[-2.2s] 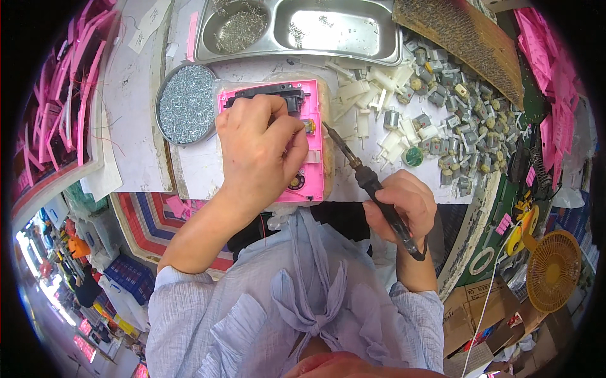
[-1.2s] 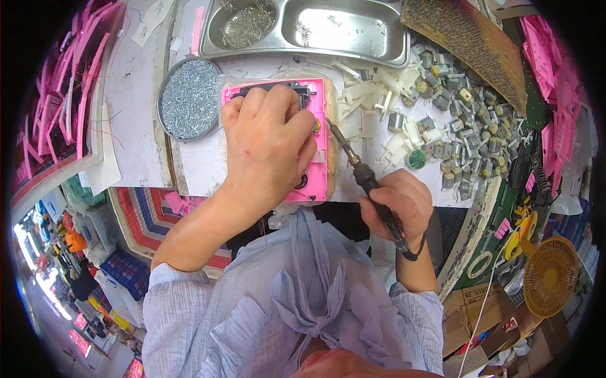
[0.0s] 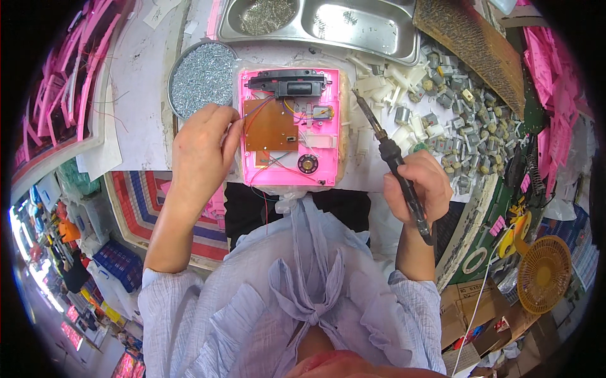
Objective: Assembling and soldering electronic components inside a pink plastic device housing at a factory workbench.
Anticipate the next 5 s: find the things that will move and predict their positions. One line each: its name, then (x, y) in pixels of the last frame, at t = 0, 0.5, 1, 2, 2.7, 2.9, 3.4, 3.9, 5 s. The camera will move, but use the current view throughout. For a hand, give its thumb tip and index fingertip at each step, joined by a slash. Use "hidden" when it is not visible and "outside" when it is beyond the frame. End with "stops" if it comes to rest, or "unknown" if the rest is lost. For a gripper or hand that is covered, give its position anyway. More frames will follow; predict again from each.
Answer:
black-handled soldering iron: (394, 161) (394, 153) (386, 148) (330, 62) (340, 103) (369, 126) (346, 154) (345, 150) (346, 144)
thin red and blue wires: (258, 108) (262, 100) (265, 102) (296, 94) (294, 98) (293, 99) (292, 102) (292, 102) (285, 105)
left hand: (236, 124)/(231, 116) (249, 120)/(239, 109) (259, 107)/(257, 98) (288, 100)/(286, 97) (283, 110)/(277, 107) (286, 109)/(278, 105) (284, 106)/(275, 103) stops
right hand: (383, 172)/(403, 165) (383, 169)/(406, 160) (376, 164)/(402, 155) (304, 93)/(311, 56) (311, 140)/(324, 115) (358, 151)/(374, 129) (343, 164)/(346, 147) (340, 158)/(339, 148) (346, 156)/(347, 137)

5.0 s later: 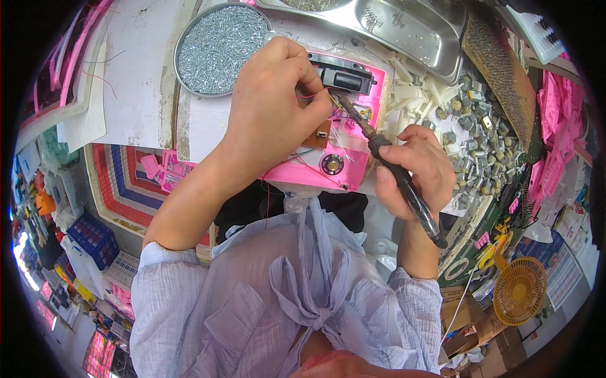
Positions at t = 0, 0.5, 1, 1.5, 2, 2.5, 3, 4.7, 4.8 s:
black-handled soldering iron: (384, 153) (403, 165) (419, 173) (419, 139) (402, 142) (398, 202) stops
left hand: (317, 93)/(308, 86) (317, 93)/(308, 87) (313, 103)/(315, 84) (336, 136)/(337, 128) (333, 135)/(337, 127) (324, 152)/(329, 144) (324, 152)/(333, 146) (319, 164)/(328, 153) (319, 164)/(328, 153)
right hand: (380, 164)/(389, 146) (396, 175)/(408, 161) (413, 181)/(427, 169) (384, 155)/(407, 134) (370, 155)/(392, 134) (392, 209)/(397, 193) (389, 205)/(393, 190) stops

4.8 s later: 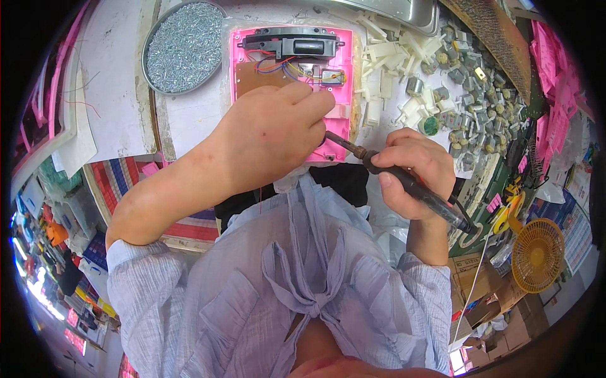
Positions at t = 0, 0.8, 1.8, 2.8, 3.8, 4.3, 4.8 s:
black-handled soldering iron: (384, 167) (394, 171) (504, 226) hidden hidden hidden hidden
left hand: (301, 140)/(308, 126) (302, 138)/(299, 131) (270, 126)/(291, 112) (278, 126)/(296, 112) (307, 94)/(327, 73) (312, 94)/(329, 77) (312, 84)/(317, 73)
right hand: (379, 173)/(380, 158) (387, 176)/(391, 159) (507, 231)/(510, 221) (447, 153)/(457, 144) (344, 78)/(361, 81) (359, 77)/(368, 80) (355, 85)/(365, 85)

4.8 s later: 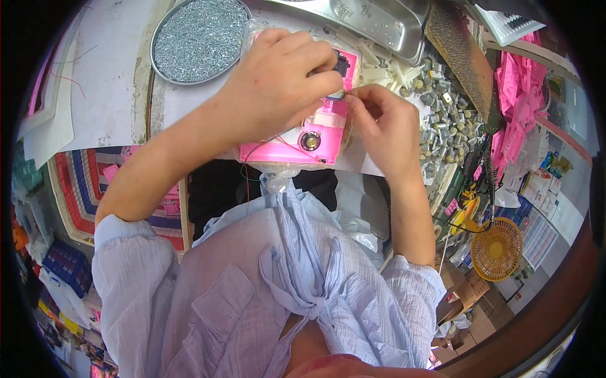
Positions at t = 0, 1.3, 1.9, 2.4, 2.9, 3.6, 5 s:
pink plastic back cover: hidden (509, 80) (459, 111) (344, 86) (307, 105) (298, 102) (300, 99)
left hand: (316, 96)/(324, 87) (293, 102)/(323, 85) (466, 66)/(482, 24) (286, 91)/(272, 35) (266, 118)/(253, 62) (255, 115)/(248, 75) (263, 63)/(255, 57)
right hand: (349, 101)/(355, 101) (499, 91)/(499, 89) (525, 152)/(534, 137) (363, 129)/(397, 84) (329, 128)/(342, 95) (326, 129)/(327, 93) outside

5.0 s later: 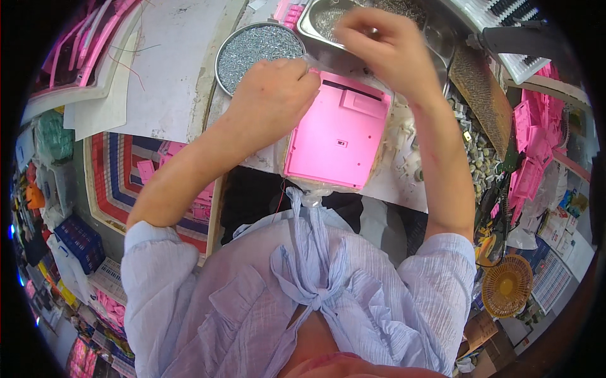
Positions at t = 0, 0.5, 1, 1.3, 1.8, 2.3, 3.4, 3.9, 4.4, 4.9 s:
grey electric screwdriver: (526, 41) (526, 41) (526, 41) (526, 41) (526, 41) (526, 41) hidden hidden hidden (492, 204)
left hand: (314, 94)/(307, 88) (261, 53)/(247, 51) (261, 72)/(251, 65) (256, 62)/(248, 61) (329, 102)/(326, 93) (368, 153)/(367, 166) (311, 113)/(306, 107) (343, 167)/(354, 158) (254, 62)/(249, 58) (339, 157)/(338, 151)
right hand: (341, 36)/(337, 39) (386, 94)/(384, 90) (406, 89)/(401, 89) (385, 93)/(382, 90) (394, 102)/(390, 81) (370, 162)/(375, 150) (375, 144)/(377, 129) (402, 147)/(407, 134) unknown

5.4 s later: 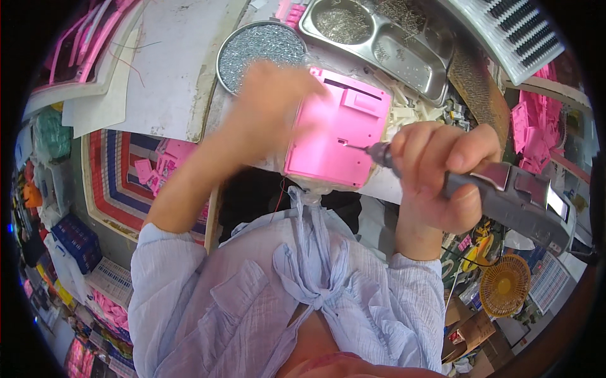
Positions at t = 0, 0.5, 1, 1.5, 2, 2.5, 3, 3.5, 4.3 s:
grey electric screwdriver: (483, 192) (482, 230) (442, 248) (451, 234) (463, 224) (509, 165) (479, 105) (476, 99) (479, 150)
left hand: (313, 120)/(315, 104) (255, 49)/(256, 43) (336, 153)/(345, 147) (337, 152)/(346, 145) (337, 156)/(344, 149) (337, 157)/(342, 150) (339, 157)/(342, 150) (338, 157)/(344, 150) (317, 134)/(322, 126)
right hand: (472, 199)/(453, 152) (449, 235)/(456, 203) (391, 240)/(406, 218) (397, 226)/(411, 207) (402, 222)/(413, 196) (456, 154)/(455, 134) (405, 91)/(421, 88) (427, 107)/(428, 94) (470, 194)/(443, 131)

